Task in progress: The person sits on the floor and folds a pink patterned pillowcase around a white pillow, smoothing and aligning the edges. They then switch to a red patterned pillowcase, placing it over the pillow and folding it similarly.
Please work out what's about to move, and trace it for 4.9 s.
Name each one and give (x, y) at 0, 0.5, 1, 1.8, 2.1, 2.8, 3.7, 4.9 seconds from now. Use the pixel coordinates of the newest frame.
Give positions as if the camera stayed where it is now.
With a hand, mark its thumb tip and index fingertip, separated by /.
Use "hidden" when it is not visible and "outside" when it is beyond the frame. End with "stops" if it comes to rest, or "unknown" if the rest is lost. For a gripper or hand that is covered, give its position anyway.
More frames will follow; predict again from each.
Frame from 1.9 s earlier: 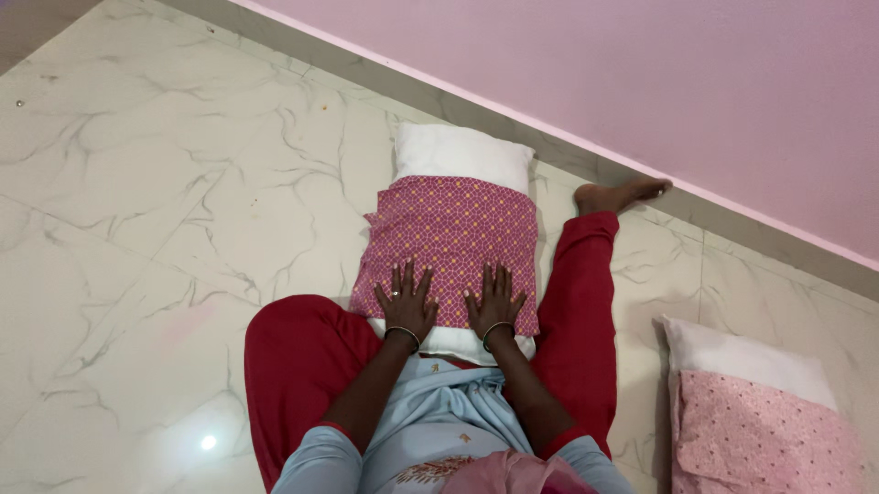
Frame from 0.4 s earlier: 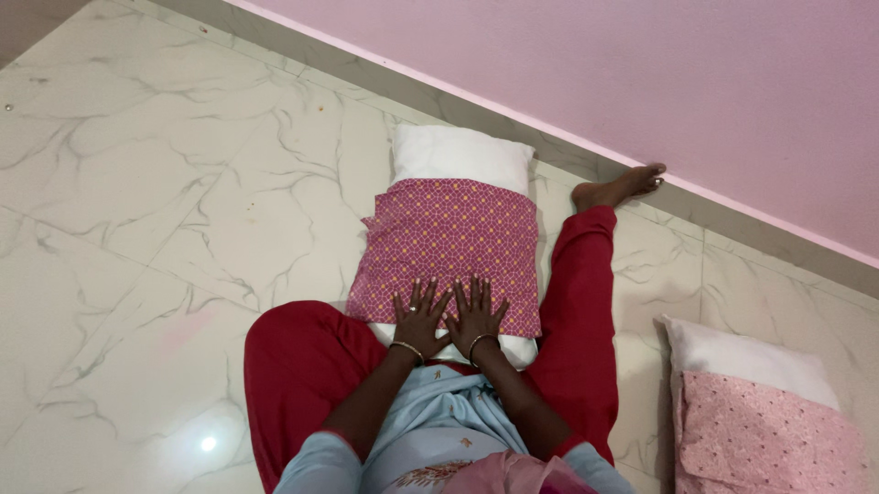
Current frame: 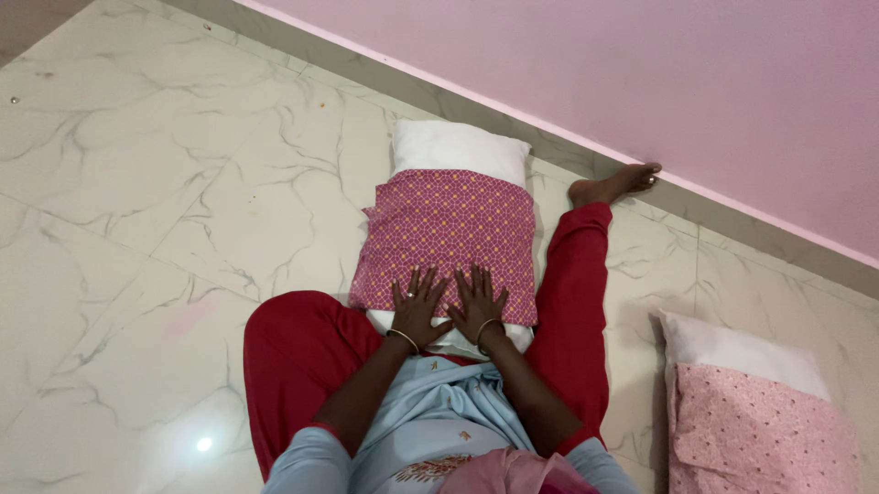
left hand: (453, 324)/(443, 279) (428, 302)/(396, 260) (433, 295)/(409, 256) (433, 340)/(430, 268) (418, 348)/(429, 274) (424, 340)/(432, 273) (424, 330)/(437, 271) (425, 327)/(435, 268)
right hand: (450, 309)/(460, 273) (483, 295)/(504, 267) (469, 287)/(489, 260) (442, 303)/(464, 264) (432, 313)/(458, 271) (436, 317)/(463, 274) (448, 337)/(462, 269) (446, 338)/(465, 275)

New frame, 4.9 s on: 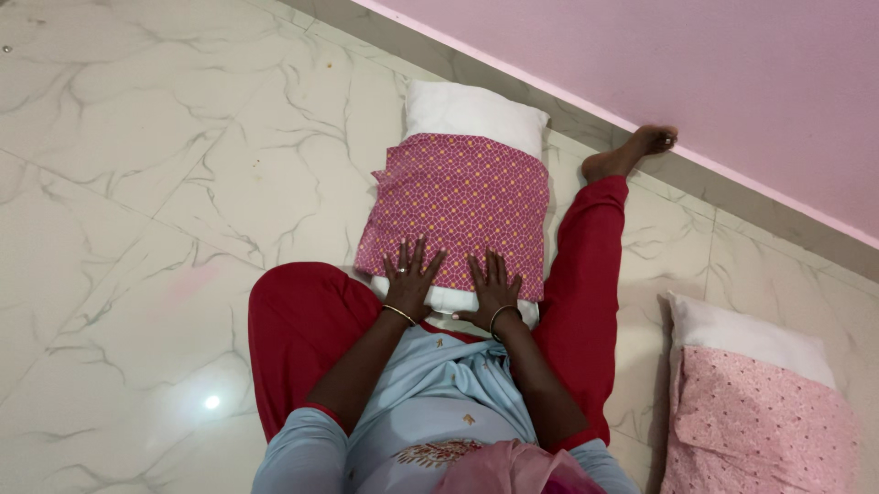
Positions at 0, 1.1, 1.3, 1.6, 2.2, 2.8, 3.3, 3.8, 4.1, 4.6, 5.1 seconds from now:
left hand: (432, 308)/(444, 249) (451, 307)/(439, 251) (452, 305)/(440, 252) (454, 300)/(440, 251) (395, 271)/(399, 234) (373, 265)/(375, 243) (392, 233)/(372, 242) (375, 245)/(360, 233) (369, 228)/(355, 201) (363, 229)/(351, 205) (431, 250)/(414, 213)
right hand: (453, 320)/(475, 255) (460, 285)/(478, 247) (463, 288)/(478, 251) (462, 288)/(478, 251) (488, 295)/(492, 257) (533, 296)/(520, 280) (526, 301)/(529, 267) (532, 300)/(522, 282) (527, 297)/(520, 272) (525, 304)/(519, 278) (514, 284)/(519, 260)

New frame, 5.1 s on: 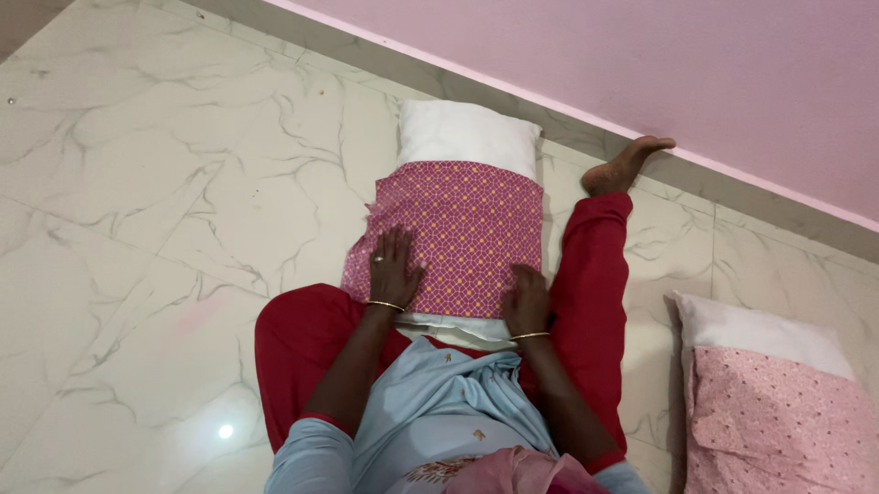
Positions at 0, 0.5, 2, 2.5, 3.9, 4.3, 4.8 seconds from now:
left hand: (426, 264)/(407, 229) (432, 248)/(403, 217) (443, 338)/(440, 269) (443, 333)/(438, 269) (452, 322)/(457, 282) stops
right hand: (511, 292)/(514, 267) (470, 276)/(481, 247) (469, 298)/(492, 266) (470, 296)/(491, 262) (525, 250)/(538, 244) (527, 199)/(539, 196) (534, 191)/(538, 188)

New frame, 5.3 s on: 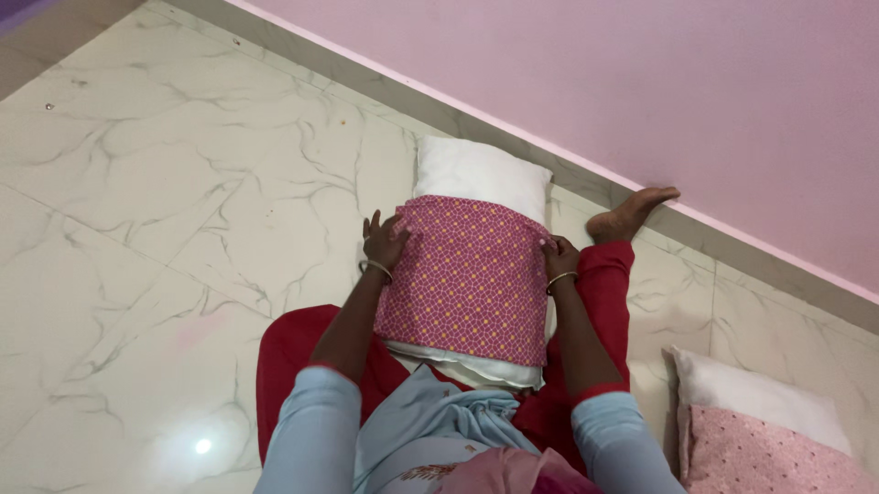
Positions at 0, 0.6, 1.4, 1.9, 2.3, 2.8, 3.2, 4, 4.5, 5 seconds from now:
dark pink patterned pillowcase: (464, 279) (470, 274) (465, 269) (471, 272) (474, 267) (477, 262) (488, 244) (764, 331) (757, 483) (760, 473)
white pillow: (470, 261) (470, 261) (470, 261) (473, 249) (475, 247) (475, 241) (481, 227) (751, 297) (776, 459) (780, 449)
left hand: (411, 229)/(400, 214) (400, 206)/(392, 199) (435, 295)/(402, 262) (447, 317)/(409, 266) (441, 309)/(394, 275) (434, 304)/(415, 288) (431, 295)/(426, 284) (433, 312)/(425, 307) (343, 260)/(322, 239) (207, 334)/(141, 310)
right hand: (537, 238)/(543, 232) (560, 240)/(559, 235) (470, 301)/(492, 274) (482, 303)/(510, 279) (508, 336)/(543, 336) (504, 304)/(504, 299) (522, 270)/(524, 264) (814, 417)/(815, 383) (720, 418)/(733, 434) (743, 482)/outside

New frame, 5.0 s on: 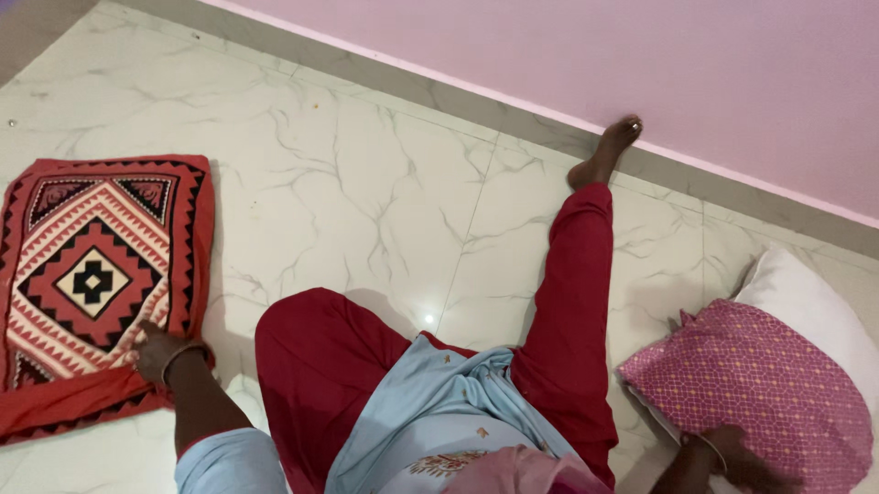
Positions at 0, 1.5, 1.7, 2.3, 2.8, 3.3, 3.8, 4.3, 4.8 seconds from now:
dark pink patterned pillowcase: (753, 398) (739, 385) stops
white pillow: (771, 373) (751, 367) stops
red patterned pillowcase: (93, 281) (384, 160) (391, 159) (389, 170) (381, 169) (374, 171) (368, 171) (373, 170) (365, 181)
left hand: (206, 334)/(137, 318) (426, 315)/(404, 262) (446, 303)/(440, 292) (430, 311)/(437, 289) (431, 305)/(431, 294) (435, 303)/(449, 284) (412, 283)/(402, 255) (450, 300)/(431, 254) (389, 249)/(399, 220)
right hand: (738, 408)/(792, 455) (460, 290)/(451, 264) (454, 301)/(441, 281) (445, 283)/(450, 265) (449, 280)/(446, 276) (454, 272)/(455, 271) (450, 271)/(451, 257) (442, 271)/(446, 271) (447, 292)/(453, 293)

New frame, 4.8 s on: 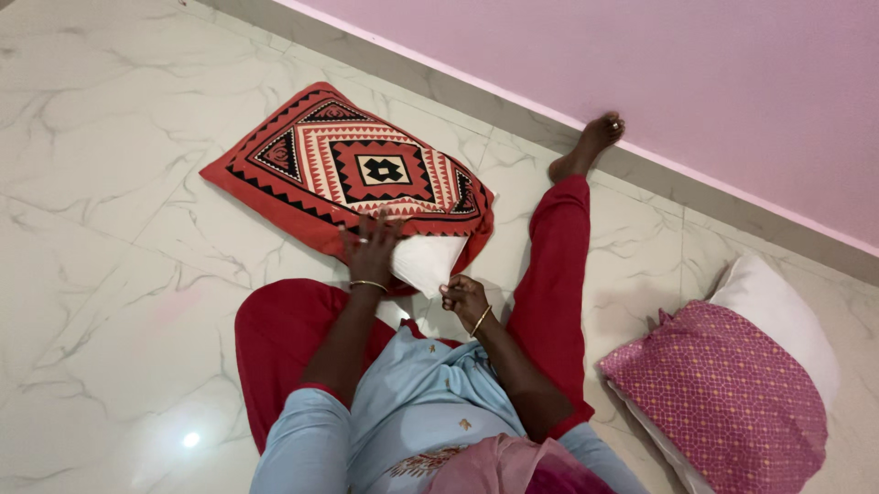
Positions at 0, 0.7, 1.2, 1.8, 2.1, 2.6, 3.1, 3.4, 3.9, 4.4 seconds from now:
red patterned pillowcase: (380, 170) (386, 180) (388, 196) (378, 208) (377, 204) (382, 203) (379, 193) (373, 192) (362, 181) (358, 181)
white pillow: (427, 261) (432, 278) (435, 298) (431, 326) (454, 254) (469, 257) (469, 246) (463, 240) (448, 244) (440, 249)
left hand: (388, 241)/(401, 212) (400, 297)/(396, 245) (453, 267)/(465, 255) (489, 238)/(494, 234) (455, 186)/(450, 175) (441, 296)/(443, 250) (411, 281)/(445, 253) (412, 268)/(440, 244) (375, 244)/(402, 221) (357, 250)/(367, 218)
right hand: (443, 288)/(449, 289) (449, 265)/(456, 246) (441, 293)/(449, 263) (430, 318)/(439, 275) (431, 311)/(438, 277) (465, 281)/(488, 256) (449, 283)/(472, 259) (439, 288)/(470, 260) (444, 294)/(463, 260) (468, 301)/(515, 265)

